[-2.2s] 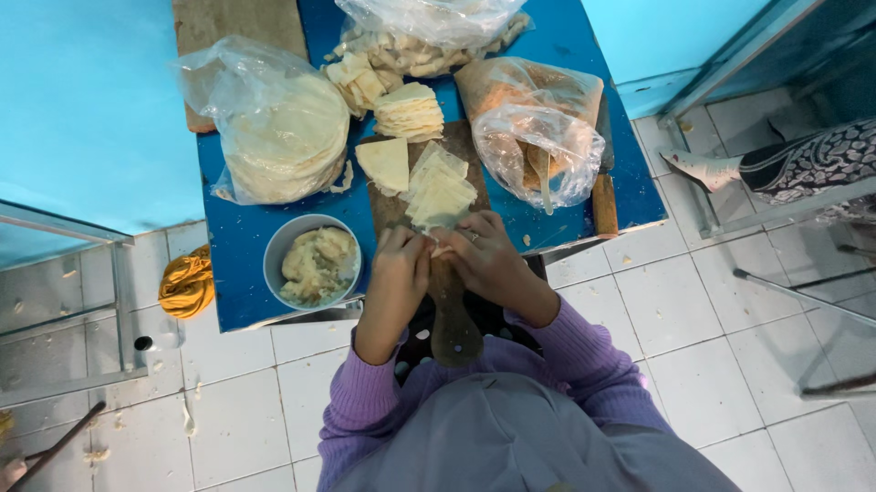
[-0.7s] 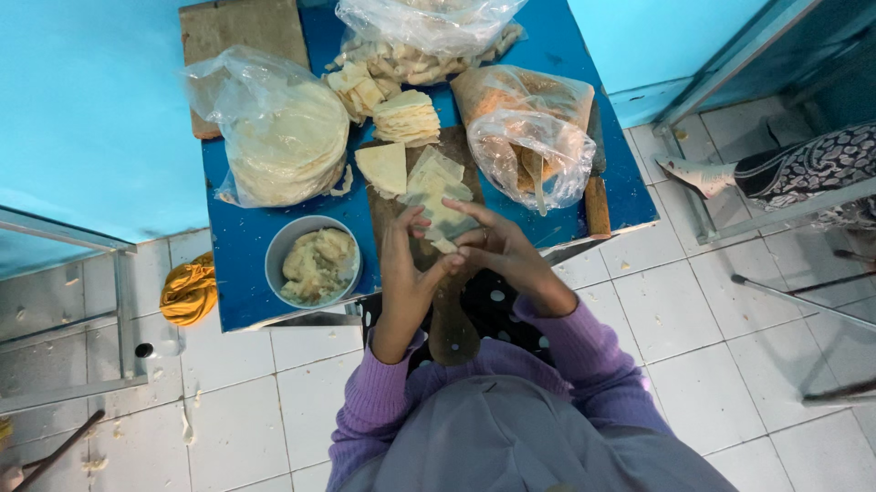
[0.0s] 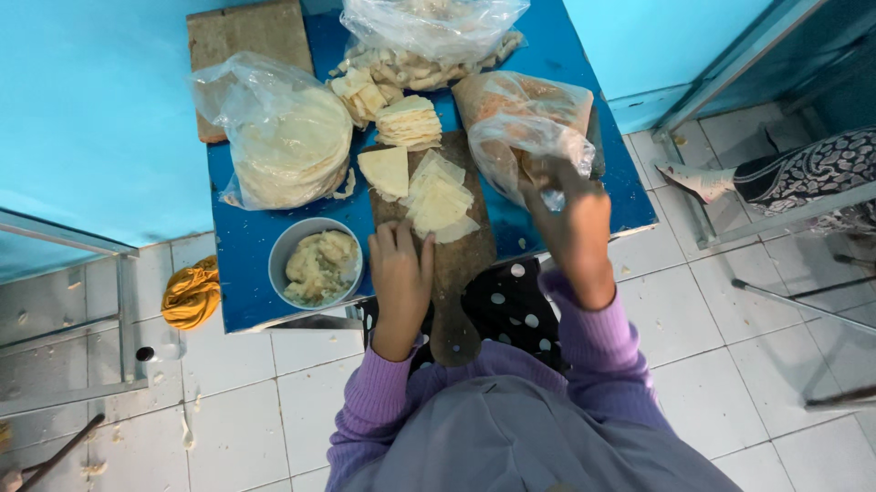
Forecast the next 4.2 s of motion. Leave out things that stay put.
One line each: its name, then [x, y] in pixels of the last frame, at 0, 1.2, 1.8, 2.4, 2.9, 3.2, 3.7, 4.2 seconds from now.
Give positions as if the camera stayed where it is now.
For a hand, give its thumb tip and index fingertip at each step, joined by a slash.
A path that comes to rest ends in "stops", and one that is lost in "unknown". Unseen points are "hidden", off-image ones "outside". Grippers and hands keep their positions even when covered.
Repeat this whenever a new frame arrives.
white plastic spoon: hidden [557, 176] [474, 231] [452, 245] [455, 240] [543, 193] [566, 164] [566, 164]
thin pastry wrapper: [452, 225] [441, 239] [438, 245] [438, 251] [438, 253] [436, 253] [441, 248] [441, 246]
left hand: [430, 237]/[410, 222] [422, 245]/[412, 232] [419, 254]/[412, 241] [416, 255]/[406, 239] [419, 260]/[408, 243] [418, 262]/[408, 245] [421, 256]/[423, 248] [433, 262]/[433, 249]
right hand: [523, 185]/[539, 160] [594, 190]/[616, 172] [517, 224]/[529, 203] [499, 252]/[516, 229] [498, 247]/[519, 225] [587, 205]/[617, 191] [463, 255]/[468, 225] [456, 254]/[461, 214]

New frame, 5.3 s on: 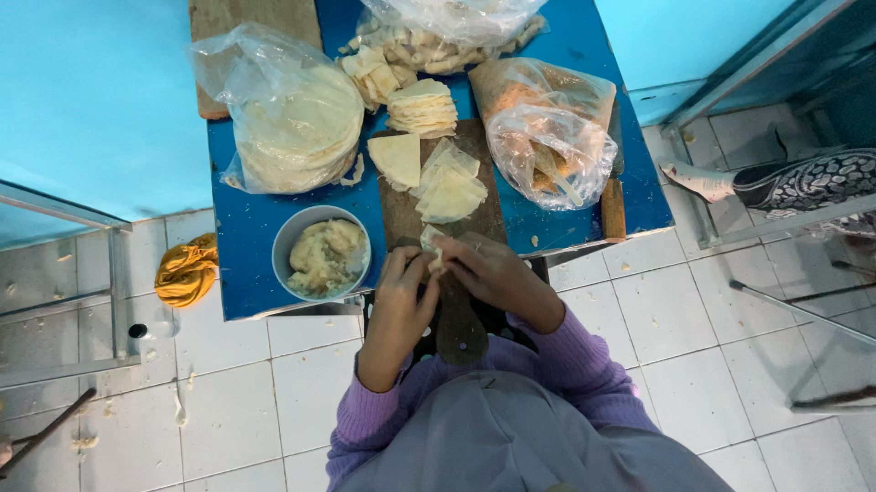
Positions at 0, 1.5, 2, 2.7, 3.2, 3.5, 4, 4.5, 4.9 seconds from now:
white plastic spoon: [560, 179] [560, 179] [560, 179] [560, 179] [562, 178] [563, 178] [564, 177] [567, 173] [580, 177]
thin pastry wrapper: [434, 249] [434, 240] [432, 229] [451, 250] hidden hidden hidden hidden hidden
thin pastry wrapper: hidden hidden hidden [454, 192] [454, 192] [454, 192] [457, 193] [454, 211] [451, 250]
thin pastry wrapper: hidden hidden hidden hidden hidden hidden hidden [446, 188] [446, 214]
left hand: [435, 276]/[433, 257] [425, 245]/[426, 236] [423, 238]/[423, 228] [462, 258]/[439, 219] [456, 230]/[429, 197] [445, 216]/[422, 193] [443, 211]/[428, 201] [440, 223]/[432, 219] [437, 258]/[429, 255]
right hand: [448, 265]/[436, 236] [442, 243]/[428, 211] [445, 236]/[426, 213] [467, 255]/[461, 200] [530, 144]/[528, 142] [556, 144]/[590, 92] [564, 192]/[576, 163] [585, 191]/[591, 162] [599, 181]/[605, 165]

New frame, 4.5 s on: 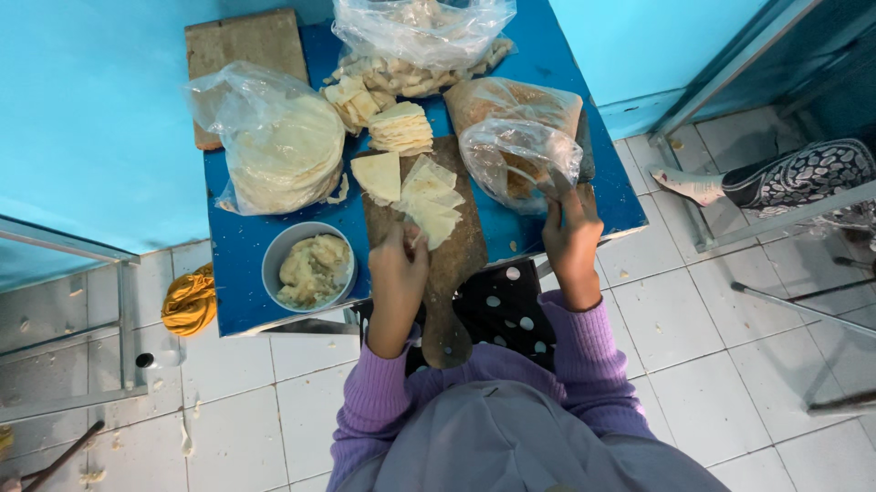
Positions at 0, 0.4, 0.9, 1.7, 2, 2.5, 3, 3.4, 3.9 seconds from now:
white plastic spoon: [532, 182] [546, 185] [501, 222] [446, 250] [449, 253] [446, 249] [446, 250] [479, 228] [509, 189]
thin pastry wrapper: [435, 224] [434, 260] [429, 261] [429, 263] [431, 263] [431, 262] [433, 263] [430, 263] [423, 264]
thin pastry wrapper: [426, 204] [426, 226] stops
left hand: [423, 236]/[415, 233] [421, 267]/[413, 266] [411, 269]/[404, 263] [411, 268]/[403, 254] [418, 269]/[416, 251] [417, 268]/[415, 255] [421, 272]/[419, 258] [414, 274]/[414, 262] [404, 280]/[394, 266]
right hand: [553, 197]/[553, 170] [565, 188]/[569, 173] [547, 232]/[555, 210] [485, 252]/[491, 232] [480, 253]/[485, 232] [484, 250]/[489, 230] [484, 251]/[491, 232] [519, 232]/[528, 213] [525, 212]/[527, 189]

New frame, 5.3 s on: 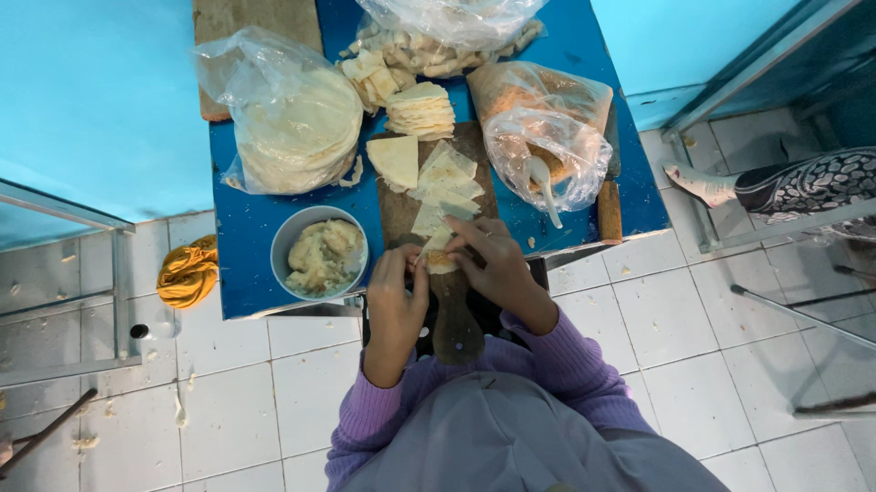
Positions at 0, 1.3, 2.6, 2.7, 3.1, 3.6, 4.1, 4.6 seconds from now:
thin pastry wrapper: [439, 256] [442, 249] [439, 248] [439, 246] [439, 248] [433, 247] [435, 243] [429, 236]
left hand: [422, 259]/[419, 254] [431, 268]/[434, 254] [436, 271]/[436, 257] [434, 267]/[435, 257] [431, 257]/[433, 245] [429, 265]/[429, 252] [426, 248]/[428, 242] [424, 246]/[427, 235]

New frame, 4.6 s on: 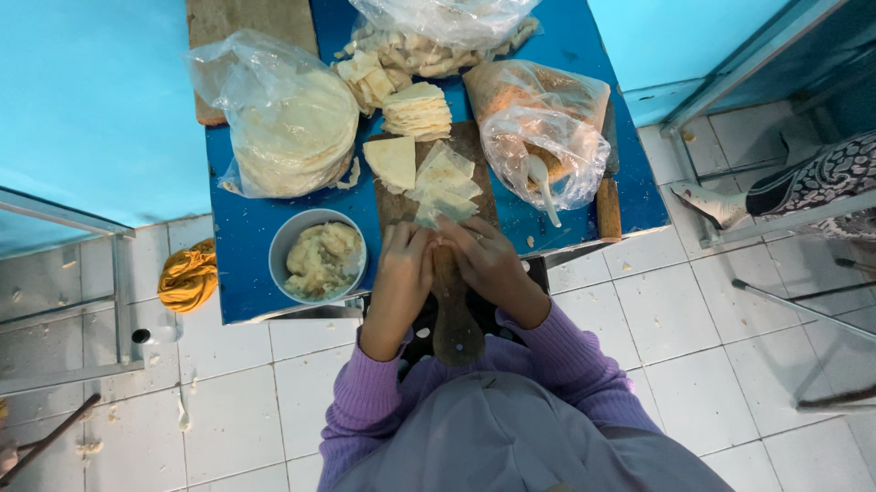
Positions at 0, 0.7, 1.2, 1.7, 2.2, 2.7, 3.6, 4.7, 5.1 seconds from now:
thin pastry wrapper: [435, 236] [438, 225] [454, 249] [447, 264] [438, 274] [431, 282] [444, 291] [435, 288] [445, 287]
left hand: [429, 247]/[433, 236] [423, 232]/[416, 216] [462, 258]/[452, 229] [449, 272]/[449, 255] [447, 282]/[444, 266] [438, 286]/[437, 272] [448, 292]/[447, 279] [438, 290]/[428, 278] [448, 293]/[438, 276]
right hand: [452, 244]/[440, 217] [459, 224]/[469, 185] [468, 257]/[474, 203] [495, 280]/[464, 228] [452, 318]/[447, 249] [458, 330]/[448, 280] [470, 307]/[465, 280] [459, 314]/[452, 293] [460, 302]/[483, 272]

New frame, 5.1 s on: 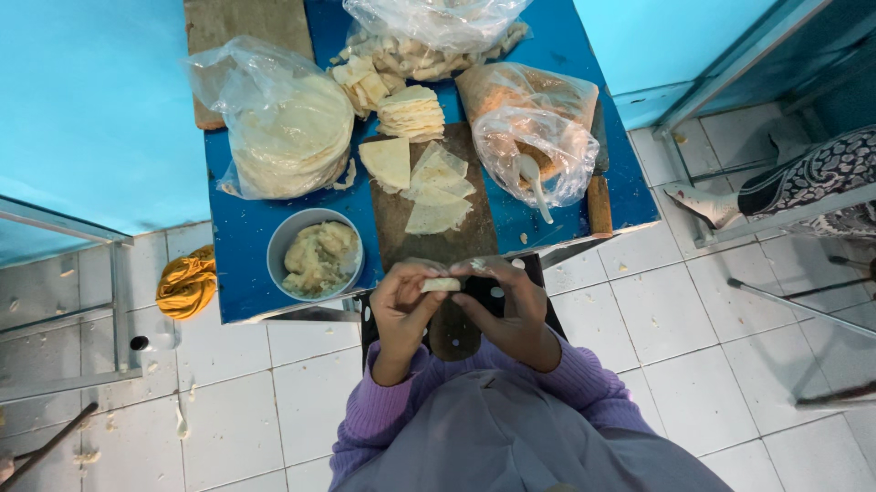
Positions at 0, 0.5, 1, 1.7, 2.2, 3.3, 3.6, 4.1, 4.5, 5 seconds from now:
white plastic spoon: [534, 184] [534, 184] [534, 184] [537, 183] [546, 187] [452, 251] [485, 227] [551, 193] stops
thin pastry wrapper: [441, 284] [500, 210] hidden hidden hidden hidden hidden hidden hidden hidden
thin pastry wrapper: [437, 215] [437, 215] [437, 215] [439, 219] [440, 220] [432, 252] [433, 253] [435, 252] [436, 249] [441, 242]
left hand: [444, 291]/[434, 273] [403, 254]/[400, 238] [432, 235]/[408, 220] [420, 236]/[403, 209] [418, 230]/[413, 219] [407, 264]/[402, 255] [411, 262]/[406, 254] [423, 267]/[423, 260] [429, 268]/[431, 253] [436, 265]/[438, 250]
right hand: [456, 298]/[478, 268] [514, 210]/[503, 159] [539, 190]/[557, 156] [543, 193]/[552, 178] [562, 185]/[574, 169] [488, 259]/[492, 244] [525, 240]/[531, 237] [466, 256]/[471, 226] [463, 251]/[468, 214] [458, 252]/[468, 211]

